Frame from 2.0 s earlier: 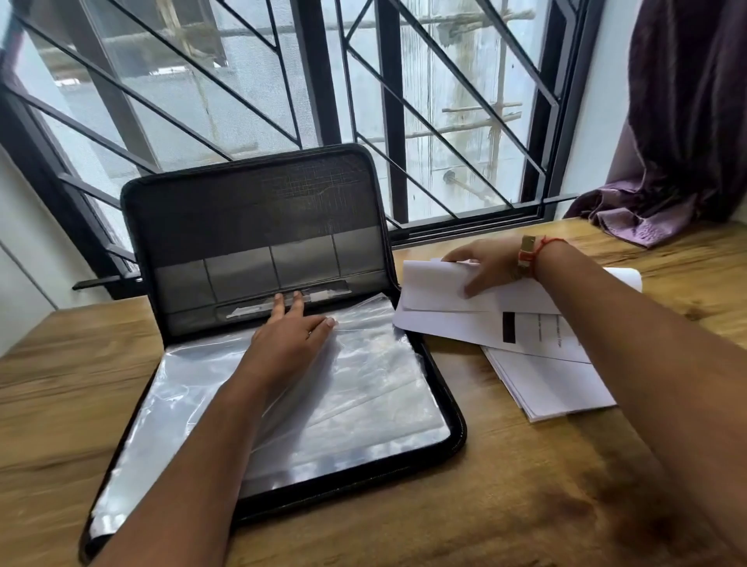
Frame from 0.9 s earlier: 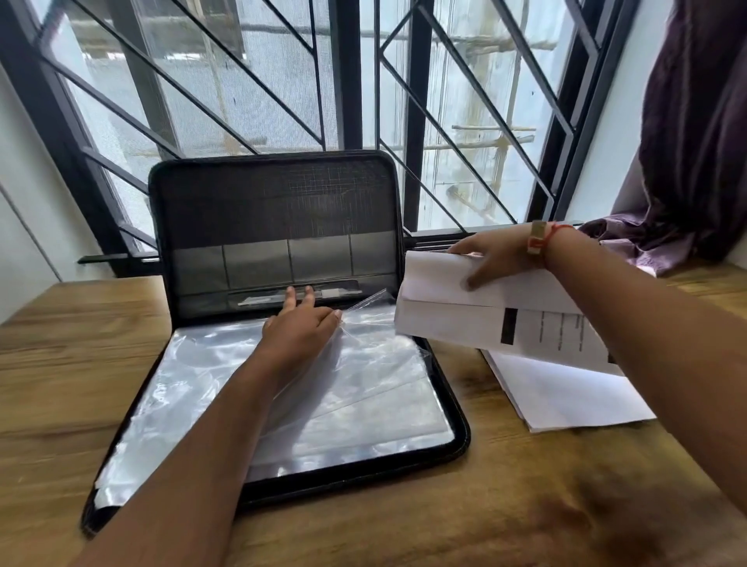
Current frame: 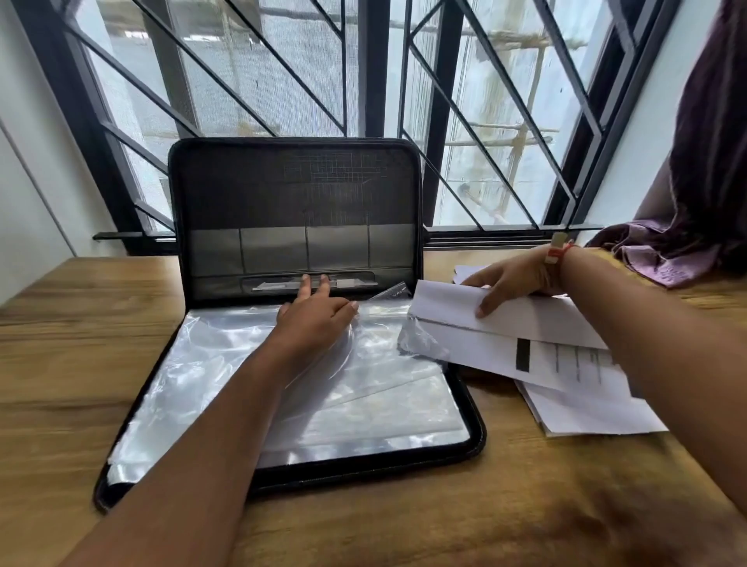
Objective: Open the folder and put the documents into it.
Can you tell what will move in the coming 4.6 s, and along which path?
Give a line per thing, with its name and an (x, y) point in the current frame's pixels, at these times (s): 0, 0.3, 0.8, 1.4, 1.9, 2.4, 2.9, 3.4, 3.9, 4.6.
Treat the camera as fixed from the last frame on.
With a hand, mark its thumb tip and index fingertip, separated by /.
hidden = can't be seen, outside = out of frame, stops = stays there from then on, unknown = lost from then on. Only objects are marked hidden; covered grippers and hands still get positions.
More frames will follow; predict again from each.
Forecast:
printed document with dark bands: (519, 337) (510, 355) (473, 372) (457, 361) (450, 348) (466, 358) (416, 366) (348, 371) (307, 380) (294, 371)
clear plastic sleeve: (292, 386) (289, 384) (284, 383) (285, 381) (288, 378) (287, 380) (281, 372) (294, 372) (290, 372) (300, 366)
left hand: (355, 301)/(358, 315) (360, 305)/(361, 311) (374, 318)/(364, 321) (371, 313)/(364, 298) (377, 328)/(370, 295) (383, 334)/(366, 298) (368, 333)/(357, 282) (368, 332)/(357, 286) (368, 331)/(357, 287) (372, 339)/(355, 291)
right hand: (485, 321)/(460, 310) (468, 339)/(440, 325) (445, 371)/(430, 331) (422, 329)/(419, 302) (416, 286)/(437, 280) (489, 300)/(529, 312) (495, 321)/(500, 325) (439, 316)/(441, 309) (420, 316)/(419, 310) (408, 303)/(401, 275)

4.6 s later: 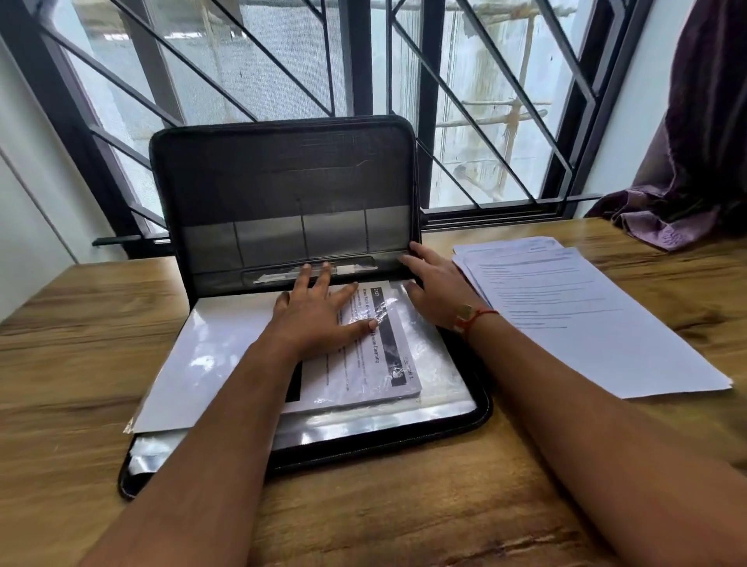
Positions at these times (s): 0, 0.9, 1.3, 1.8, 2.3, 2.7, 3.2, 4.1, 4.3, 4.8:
printed document with dark bands: (292, 365) (292, 365) (308, 343) (285, 343) (362, 296) (268, 212) (295, 219) (292, 237) stops
clear plastic sleeve: (298, 360) (298, 360) (318, 337) (292, 334) (364, 287) (285, 218) (309, 222) (302, 235) stops
left hand: (375, 322)/(355, 277) (396, 411)/(407, 336) (395, 408)/(408, 364) (394, 362)/(389, 352) (377, 260)/(386, 254) (359, 161)/(371, 157) (355, 174)/(363, 175) (391, 277)/(386, 248) (404, 288)/(385, 267) (407, 298)/(386, 265)
right hand: (408, 285)/(399, 257) (428, 283)/(409, 269) (424, 294)/(407, 270) (431, 299)/(408, 270) (429, 299)/(412, 272) (429, 303)/(423, 256) (428, 303)/(424, 252) (427, 301)/(423, 257) (428, 302)/(424, 259) (492, 242)/(483, 224)

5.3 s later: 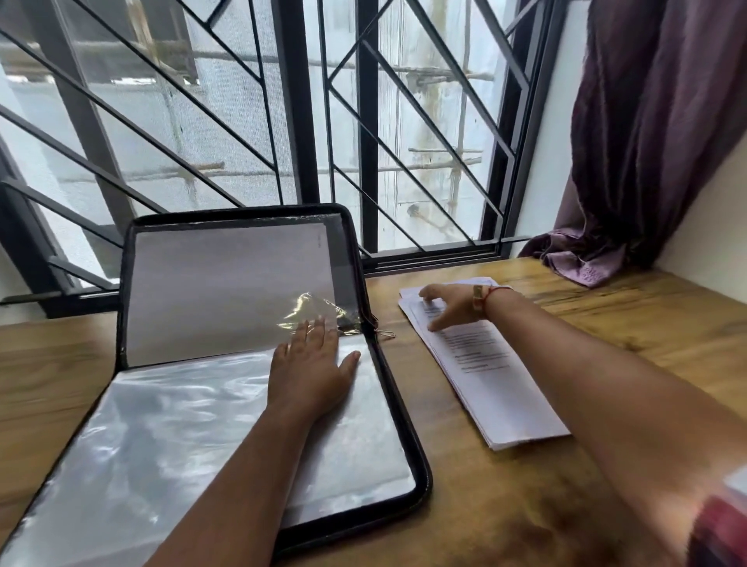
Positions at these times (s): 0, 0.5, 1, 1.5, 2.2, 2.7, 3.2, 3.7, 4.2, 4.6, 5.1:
printed white document: (496, 368) (494, 366) (435, 226) (405, 316) (411, 354) (420, 358) (433, 368) (438, 369) (482, 353) (484, 358) (477, 380)
left hand: (352, 348)/(329, 318) (352, 348)/(331, 319) (338, 339)/(328, 314) (312, 324)/(323, 325) (319, 344)/(322, 336) (322, 356)/(331, 339) (329, 360)/(338, 353) (315, 358)/(330, 342) (347, 370)/(341, 356) (332, 348)/(333, 362) (334, 344)/(327, 362)
right hand: (430, 329)/(424, 295) (436, 299)/(431, 294) (434, 113)/(418, 117) (468, 237)/(455, 236) (409, 320)/(411, 267) (437, 307)/(416, 308) (395, 336)/(420, 342) (398, 363)/(398, 330) (433, 334)/(424, 304) (433, 329)/(423, 301) (407, 363)/(389, 334)

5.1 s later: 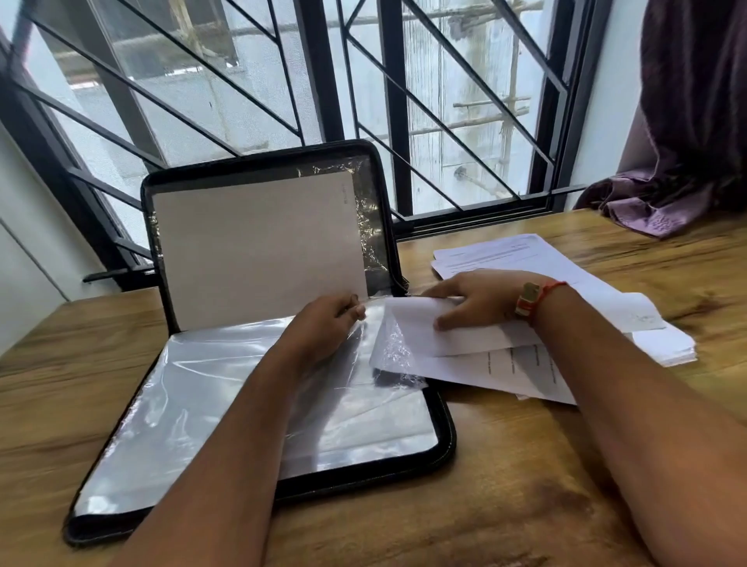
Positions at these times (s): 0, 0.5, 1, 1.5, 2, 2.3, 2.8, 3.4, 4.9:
printed white document: (508, 339) (479, 364) (472, 368) (474, 354) (470, 349) (471, 356) (468, 351) (415, 364) (301, 386)
left hand: (361, 307)/(355, 325) (374, 311)/(364, 320) (370, 303)/(358, 323) (374, 299)/(380, 302) (377, 313)/(375, 283) (382, 323)/(382, 296) (370, 315)/(369, 285) (383, 324)/(372, 289) (370, 315)/(370, 285)
right hand: (434, 323)/(418, 296) (410, 375)/(409, 326) (409, 368)/(395, 312) (395, 296)/(410, 287) (400, 285)/(413, 288) (397, 300)/(409, 283) (490, 284)/(527, 284) (485, 296)/(488, 300) (385, 329)/(400, 300)

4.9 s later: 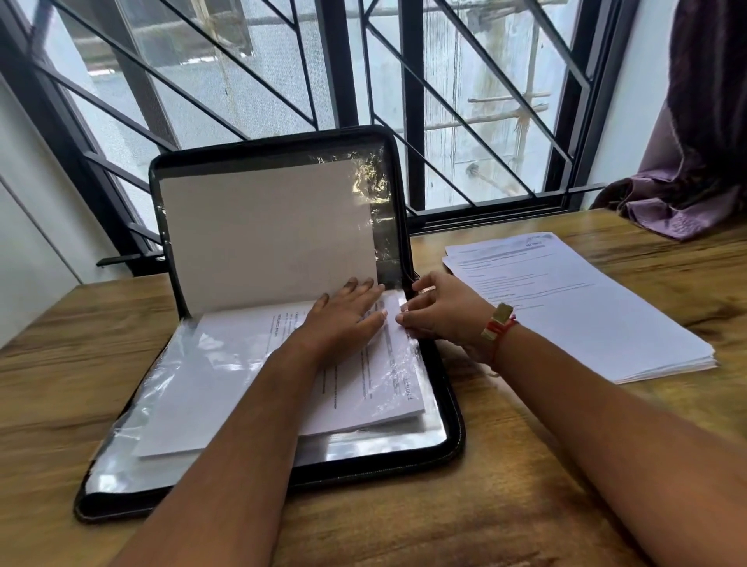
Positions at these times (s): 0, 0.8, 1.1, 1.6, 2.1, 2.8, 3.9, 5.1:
printed white document: (309, 376) (268, 376) (268, 376) (261, 367) (241, 352) (270, 228) (279, 249) (279, 249)
printed white document: (572, 304) (572, 304) (572, 304) (572, 304) (572, 304) (572, 304) (572, 304) (497, 217)
clear plastic sleeve: (280, 380) (277, 375) (277, 375) (273, 363) (254, 348) (286, 229) (290, 247) (290, 247)
left hand: (380, 308)/(381, 278) (385, 321)/(378, 281) (389, 359)/(383, 304) (375, 427)/(398, 380) (354, 344)/(363, 335) (347, 152)/(345, 154) (389, 302)/(374, 277) (376, 295)/(372, 276)
right hand: (396, 323)/(412, 294) (403, 299)/(392, 275) (415, 304)/(395, 276) (419, 303)/(396, 276) (422, 306)/(401, 285) (416, 305)/(405, 264) (466, 271)/(462, 236) (484, 99)/(475, 107)

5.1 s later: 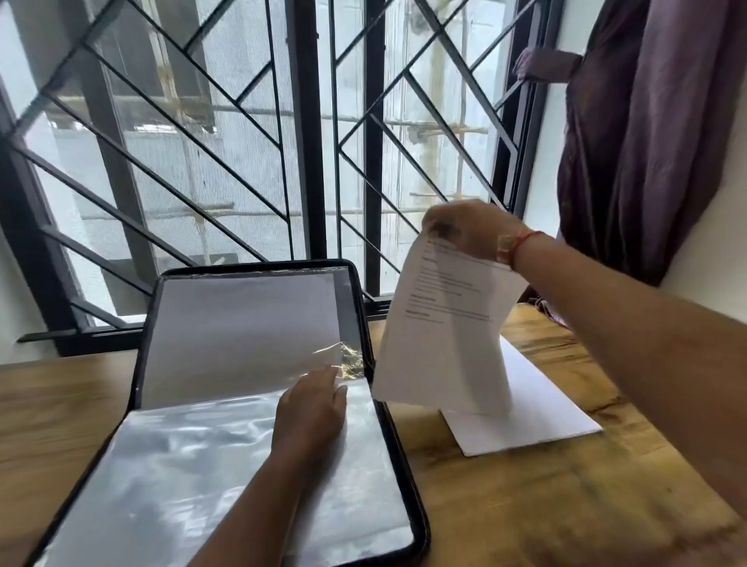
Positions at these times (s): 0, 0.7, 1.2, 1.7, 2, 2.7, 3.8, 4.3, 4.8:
printed white document: (449, 321) (407, 387) (403, 390) (400, 399) (399, 405) (444, 401) (475, 412) (451, 447) (434, 456)
left hand: (341, 383)/(337, 363) (298, 346)/(323, 360) (314, 381)/(323, 372) (329, 391)/(327, 371) (312, 378)/(320, 374) (321, 391)/(318, 375) (320, 385)/(322, 404) (325, 383)/(323, 404) (346, 391)/(346, 385)
right hand: (435, 228)/(428, 232) (466, 330)/(461, 329) (398, 364)/(406, 328) (402, 345)/(406, 346) (398, 332)/(411, 355) (397, 381)/(387, 349) (415, 386)/(408, 360) (393, 432)/(375, 402) (388, 465)/(367, 400)

